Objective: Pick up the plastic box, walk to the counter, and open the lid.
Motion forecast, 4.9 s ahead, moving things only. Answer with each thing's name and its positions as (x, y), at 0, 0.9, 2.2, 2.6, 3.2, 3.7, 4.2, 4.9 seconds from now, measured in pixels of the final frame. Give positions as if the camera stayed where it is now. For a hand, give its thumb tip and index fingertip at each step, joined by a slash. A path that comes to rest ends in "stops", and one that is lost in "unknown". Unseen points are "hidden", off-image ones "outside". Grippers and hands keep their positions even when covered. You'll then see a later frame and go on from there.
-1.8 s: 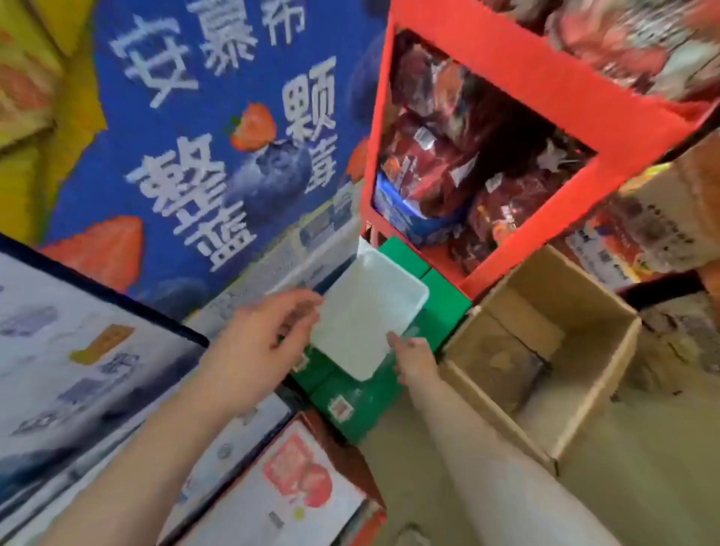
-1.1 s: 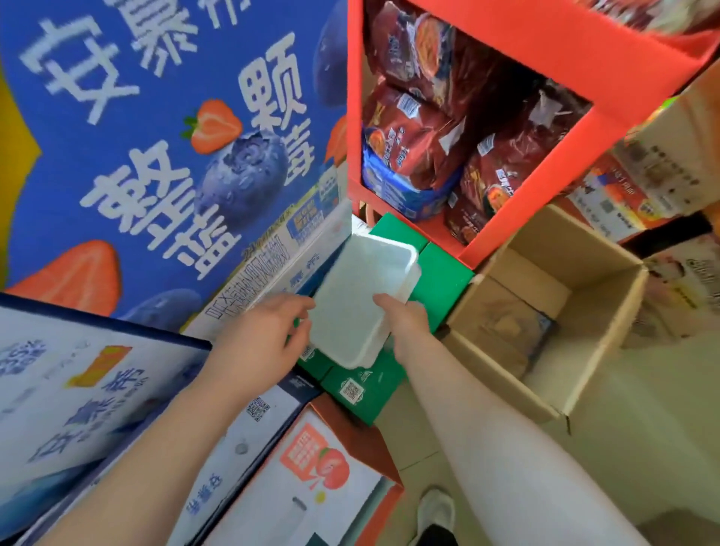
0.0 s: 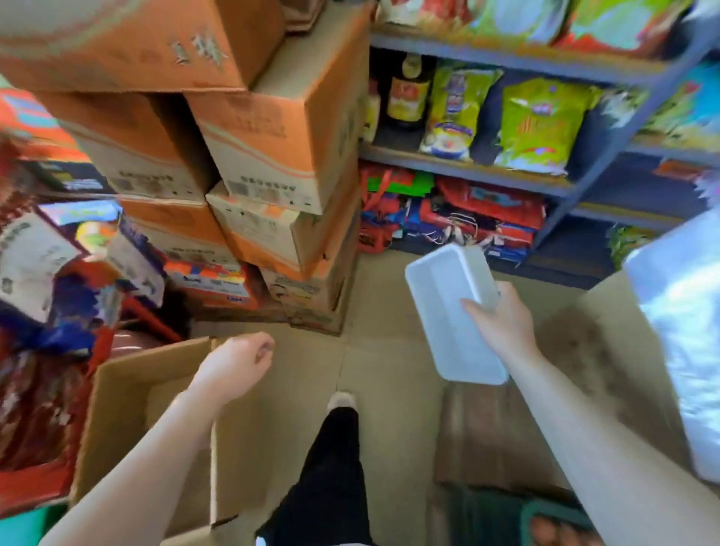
white plastic box: (456, 314) (613, 183) outside outside outside outside outside outside
clear plastic lid: (449, 316) (606, 182) outside outside outside outside outside outside
left hand: (269, 349)/(274, 339) (509, 118)/(508, 122) outside outside outside outside outside unknown
right hand: (463, 300)/(481, 293) (623, 170)/(644, 182) outside outside outside outside outside unknown

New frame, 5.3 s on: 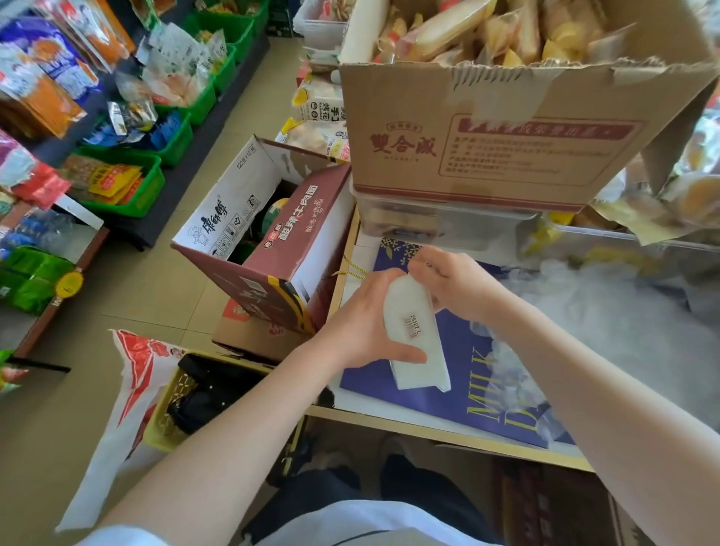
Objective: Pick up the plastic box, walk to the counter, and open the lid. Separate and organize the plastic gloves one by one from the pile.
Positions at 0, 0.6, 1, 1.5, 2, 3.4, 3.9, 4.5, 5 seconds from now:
white plastic box: (415, 334) (375, 313) (381, 314) (368, 323) (353, 324) (396, 362) (399, 334) stops
clear plastic lid: (434, 332) (391, 300) (394, 301) (400, 291) (370, 305) (426, 284) (426, 276) stops
left hand: (428, 353)/(412, 271) (390, 295)/(375, 260) (388, 295)/(375, 260) (360, 299)/(354, 268) (359, 313)/(311, 282) (347, 322)/(346, 316) (402, 315)/(401, 283) (541, 333)/(550, 328) (616, 358)/(601, 331)
right hand: (409, 262)/(411, 279) (375, 327)/(389, 295) (390, 334)/(388, 296) (421, 313)/(409, 295) (374, 333)/(374, 306) (388, 304)/(395, 263) (497, 388)/(500, 357) (621, 395)/(648, 365) (652, 361)/(643, 366)

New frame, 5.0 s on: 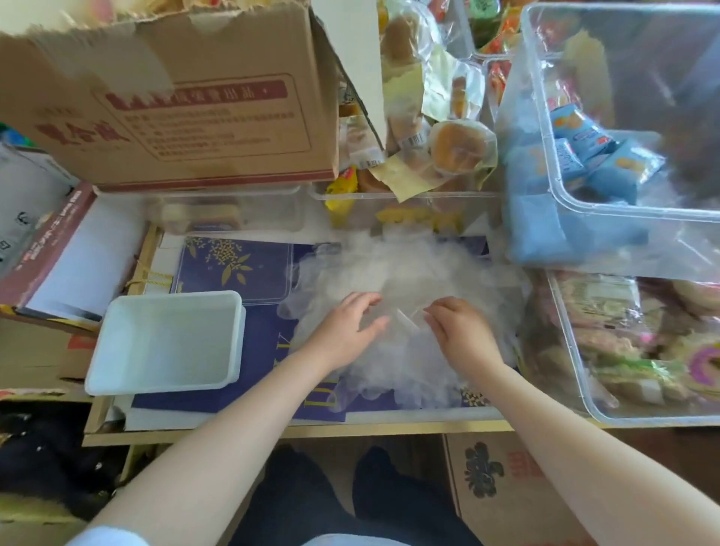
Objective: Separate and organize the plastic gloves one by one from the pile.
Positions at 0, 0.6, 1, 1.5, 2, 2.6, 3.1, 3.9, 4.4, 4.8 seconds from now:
clear plastic glove: (403, 326) (397, 307) (329, 318) (333, 299) (368, 267) (326, 336) (342, 314) (340, 313) (319, 323) (322, 330)
clear plastic glove: hidden hidden hidden hidden hidden hidden hidden hidden (392, 243) (407, 300)
left hand: (385, 319)/(381, 294) (349, 266)/(353, 284) (293, 243)/(303, 262) (320, 234)/(332, 259) (262, 250)/(324, 257) (351, 296)/(358, 300) (322, 286)/(320, 288) (311, 280)/(318, 287) (281, 273)/(287, 281) (274, 289)/(281, 293)
right hand: (427, 314)/(428, 320) (441, 276)/(443, 296) (458, 299)/(461, 313) (354, 312)/(381, 221) (413, 274)/(408, 278) (361, 286)/(373, 253) (374, 293)/(370, 298) (482, 297)/(489, 268) (437, 240)/(428, 245) (438, 305)/(453, 292)

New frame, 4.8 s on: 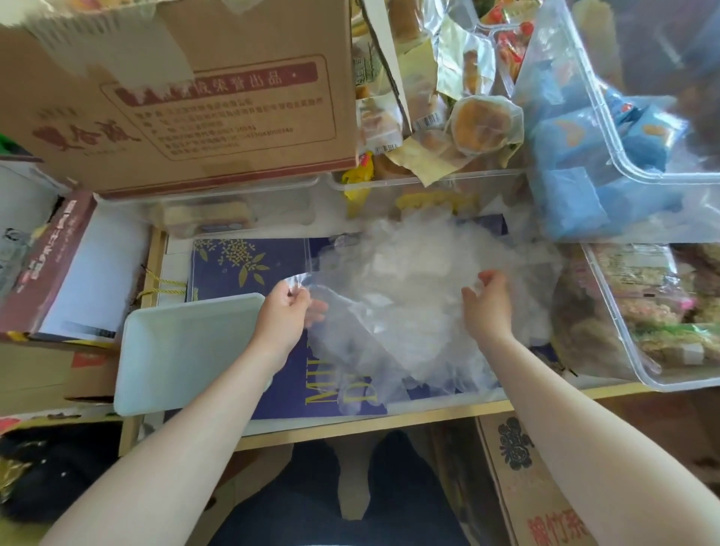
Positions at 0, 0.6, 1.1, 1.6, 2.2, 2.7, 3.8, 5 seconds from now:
clear plastic glove: (354, 326) (348, 312) (315, 274) (316, 293) (322, 291) (323, 285) (349, 262) (295, 236)
clear plastic glove: (433, 287) (411, 315) (409, 284) (370, 273) (381, 265) (384, 258) (383, 260) (400, 241)
left hand: (301, 288)/(309, 293) (309, 286)/(315, 287) (276, 234)/(280, 231) (342, 211)/(356, 217) (358, 250)/(347, 245) (308, 250)/(315, 268) (295, 242)/(299, 237) (242, 182)/(250, 210)
right hand: (468, 289)/(480, 275) (399, 349)/(398, 323) (438, 278)/(428, 281) (368, 225)/(373, 223) (381, 216)/(377, 206) (398, 211)/(404, 218) (421, 203)/(415, 199) (459, 209)/(462, 195)

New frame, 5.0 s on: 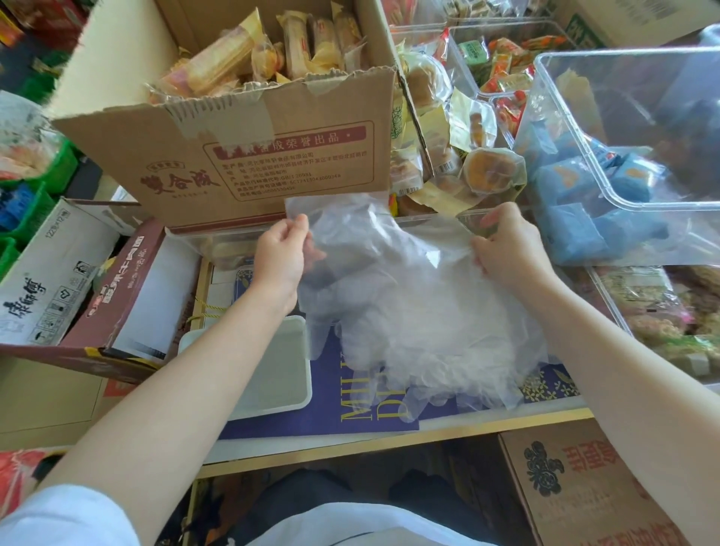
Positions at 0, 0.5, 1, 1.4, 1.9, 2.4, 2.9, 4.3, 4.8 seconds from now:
clear plastic glove: (343, 259) (336, 255) (323, 251) (323, 214) (369, 228) (374, 279) (359, 310) (384, 321) (390, 365)
clear plastic glove: (428, 265) (406, 284) (409, 245) (420, 242) (406, 285) (379, 301) (370, 315) (398, 322) (401, 369)
left hand: (301, 215)/(309, 237) (302, 209)/(322, 207) (293, 201)/(323, 204) (263, 194)/(298, 180) (350, 229)/(368, 206) (379, 272)/(380, 250) (378, 269)/(372, 275) (383, 279)/(390, 284) (346, 309)/(353, 324)
right hand: (479, 236)/(481, 224) (445, 251)/(424, 244) (425, 245)/(447, 238) (435, 208)/(426, 207) (425, 234)/(417, 237) (400, 256)/(408, 238) (365, 289)/(383, 273) (408, 268)/(419, 279) (428, 306)/(428, 291)

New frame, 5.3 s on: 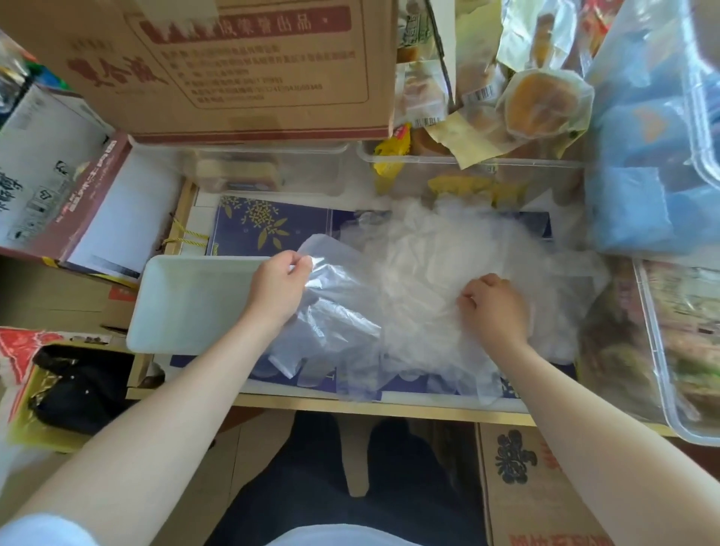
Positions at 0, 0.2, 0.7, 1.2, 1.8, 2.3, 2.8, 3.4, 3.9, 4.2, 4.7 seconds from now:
clear plastic glove: (326, 315) (324, 300) (325, 283) (308, 294) (285, 289) (285, 296) (328, 295) (343, 284) (340, 242) (349, 235) (362, 241)
clear plastic glove: (332, 321) (331, 306) (329, 289) (312, 300) (290, 295) (291, 302) (332, 300) (347, 289) (345, 247) (354, 240) (366, 246)
clear plastic glove: (444, 298) (437, 286) (400, 222) (355, 245) (370, 216) (322, 235) (354, 271) (371, 260) (359, 230) (366, 223) (378, 233)
left hand: (306, 256)/(309, 274) (297, 238)/(303, 249) (300, 205)/(308, 229) (334, 228)/(335, 230) (281, 197)/(287, 217) (305, 193)/(331, 201) (334, 236)/(358, 255) (324, 222)/(348, 238) (312, 212)/(318, 217) (317, 224)/(307, 239) (329, 192)/(340, 203)
right hand: (470, 291)/(468, 295) (466, 259)/(460, 258) (419, 239)/(420, 242) (320, 303)/(343, 248) (454, 207)/(410, 193) (342, 200)/(335, 205) (359, 221)/(367, 221) (380, 213)/(394, 187) (394, 237)/(399, 244) (418, 216)/(409, 210) (409, 245)/(396, 234)

